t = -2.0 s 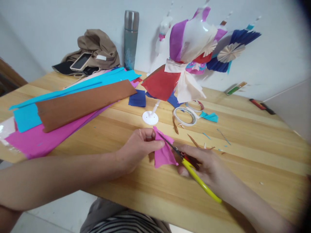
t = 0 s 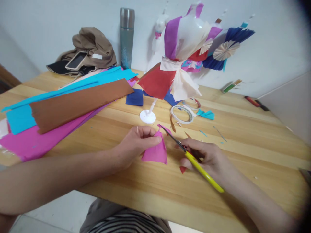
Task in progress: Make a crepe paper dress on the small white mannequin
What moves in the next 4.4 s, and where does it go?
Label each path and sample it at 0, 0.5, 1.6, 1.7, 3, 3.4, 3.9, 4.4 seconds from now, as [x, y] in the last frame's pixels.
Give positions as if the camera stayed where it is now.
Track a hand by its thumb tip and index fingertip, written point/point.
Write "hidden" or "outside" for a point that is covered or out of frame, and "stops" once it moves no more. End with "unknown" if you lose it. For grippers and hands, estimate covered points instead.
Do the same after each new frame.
pink crepe paper piece: [156, 151] [154, 154] [154, 155] [155, 156] [145, 143] [145, 165] stops
scissors with yellow and red handles: [187, 154] [187, 157] [181, 156] [180, 156] [181, 150] stops
thin pink paper offcut: [165, 129] [168, 139] hidden hidden [162, 163] stops
white strip with red paper scrap: hidden hidden hidden hidden [167, 137] [168, 135] [169, 136] [180, 128]
left hand: [167, 139]/[158, 144] [166, 144]/[160, 149] [164, 149]/[156, 150] [164, 149]/[156, 152] [156, 133]/[150, 136] [157, 157]/[145, 154] stops
right hand: [175, 159]/[173, 153] [175, 164]/[178, 161] [183, 155]/[171, 142] [183, 156]/[171, 142] [172, 131]/[162, 131] [172, 128]/[164, 136] [169, 133]/[168, 141] [182, 128]/[180, 132]

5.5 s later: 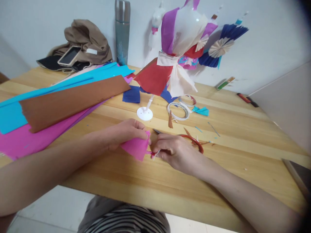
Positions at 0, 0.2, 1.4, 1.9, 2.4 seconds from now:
pink crepe paper piece: [137, 147] [136, 143] [146, 153] [149, 152] [149, 154]
thin pink paper offcut: [151, 154] [159, 152] [213, 141] stops
white strip with red paper scrap: [156, 154] [157, 147] hidden hidden hidden
left hand: [152, 138]/[147, 141] [151, 135]/[146, 136] [160, 144]/[150, 148] [162, 143]/[155, 147] [162, 147]/[155, 151]
right hand: [154, 151]/[153, 156] [158, 146]/[156, 151] [218, 126]/[217, 133] [170, 135]/[171, 137] [162, 138]/[167, 145]

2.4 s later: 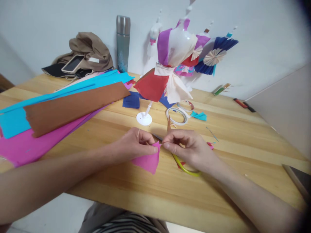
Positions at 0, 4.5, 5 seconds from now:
pink crepe paper piece: [149, 159] [177, 142] [184, 135]
left hand: [160, 152]/[154, 156] [190, 131]/[188, 135] [189, 130]/[185, 136]
right hand: [161, 144]/[166, 150] [216, 117]/[217, 82] [198, 109]/[193, 107]

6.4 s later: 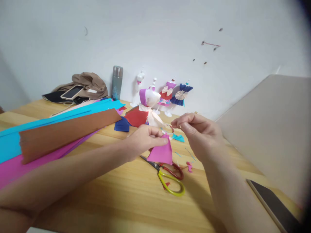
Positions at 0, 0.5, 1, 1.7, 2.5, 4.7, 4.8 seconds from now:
pink crepe paper piece: [161, 152] [162, 147] [166, 149] [164, 144] [181, 164] [160, 161] [160, 161]
left hand: [170, 141]/[163, 145] [169, 136]/[165, 141] [170, 139]/[170, 143] [167, 142]/[162, 151] [183, 153]/[176, 151] [154, 163]/[150, 162] [155, 163]/[151, 161]
right hand: [179, 122]/[178, 126] [170, 130]/[174, 137] [165, 132]/[167, 138] [176, 126]/[179, 135] [189, 142]/[192, 149] [159, 138]/[162, 147] [159, 137]/[160, 145]

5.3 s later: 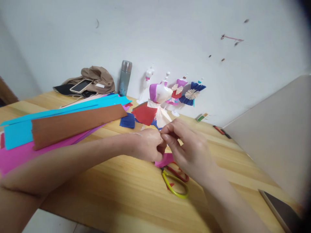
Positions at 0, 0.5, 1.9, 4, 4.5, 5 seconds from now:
pink crepe paper piece: [165, 160] hidden [171, 131] [158, 120] [156, 120] [155, 120]
narrow strip of double-sided tape: [138, 134] hidden [132, 148] [108, 95] [116, 104] [118, 107]
right hand: [166, 133]/[163, 141] [166, 132]/[155, 121] [178, 121]/[176, 123] [155, 111]/[165, 117] [155, 109]/[162, 114] [156, 109]/[159, 112]

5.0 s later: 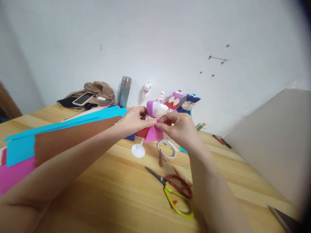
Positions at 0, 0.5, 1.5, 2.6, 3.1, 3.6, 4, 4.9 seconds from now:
pink crepe paper piece: [155, 133] [155, 134] [153, 135] [157, 141] [157, 142] [157, 143] [146, 137] [145, 136]
narrow strip of double-sided tape: [119, 121] [119, 122] [120, 121] [125, 133] [126, 134] [127, 135] [117, 120] [119, 121]
left hand: [158, 122]/[154, 117] [157, 122]/[155, 117] [156, 124]/[154, 118] [157, 127]/[152, 125] unknown
right hand: [155, 123]/[158, 126] [156, 122]/[161, 126] [155, 122]/[160, 123] [141, 132]/[135, 132] [158, 123]/[148, 122] [169, 123]/[162, 128] [165, 125]/[168, 127] [160, 122]/[157, 125]

